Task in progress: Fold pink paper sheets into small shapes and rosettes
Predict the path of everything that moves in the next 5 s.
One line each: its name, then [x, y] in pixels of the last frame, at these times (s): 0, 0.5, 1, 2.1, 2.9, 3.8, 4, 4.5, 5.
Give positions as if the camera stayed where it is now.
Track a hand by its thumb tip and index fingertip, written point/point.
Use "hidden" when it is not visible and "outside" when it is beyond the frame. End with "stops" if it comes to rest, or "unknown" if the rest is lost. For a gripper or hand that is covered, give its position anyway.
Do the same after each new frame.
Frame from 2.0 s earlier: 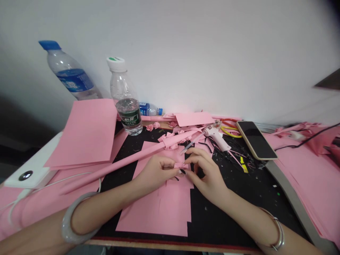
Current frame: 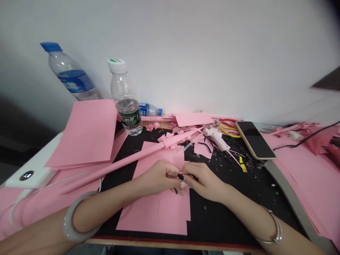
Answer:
small folded pink paper piece: [181, 175] [182, 174] [182, 173] [181, 163] [180, 163] [181, 163] [180, 164] [180, 169] [181, 167]
left hand: [186, 184]/[187, 188] [186, 177]/[177, 183] [177, 185]/[175, 183] [182, 166]/[184, 173] [181, 166]/[184, 169] [182, 168]/[184, 173] [182, 167]/[183, 174] [184, 175]/[179, 185] [186, 171]/[187, 178]
right hand: [183, 174]/[189, 183] [188, 166]/[190, 173] [183, 180]/[189, 182] [187, 166]/[187, 178] [187, 166]/[184, 163] [187, 166]/[184, 165] [187, 168]/[184, 166] [184, 168]/[185, 174] [191, 167]/[183, 171]

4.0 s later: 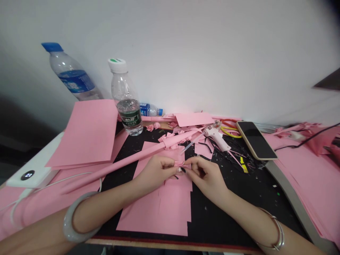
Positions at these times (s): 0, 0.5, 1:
left hand: [183, 167]/[184, 175] [185, 175]/[180, 185] [187, 171]/[188, 179]
right hand: [187, 168]/[184, 166] [185, 168]/[186, 174] [192, 167]/[183, 171]

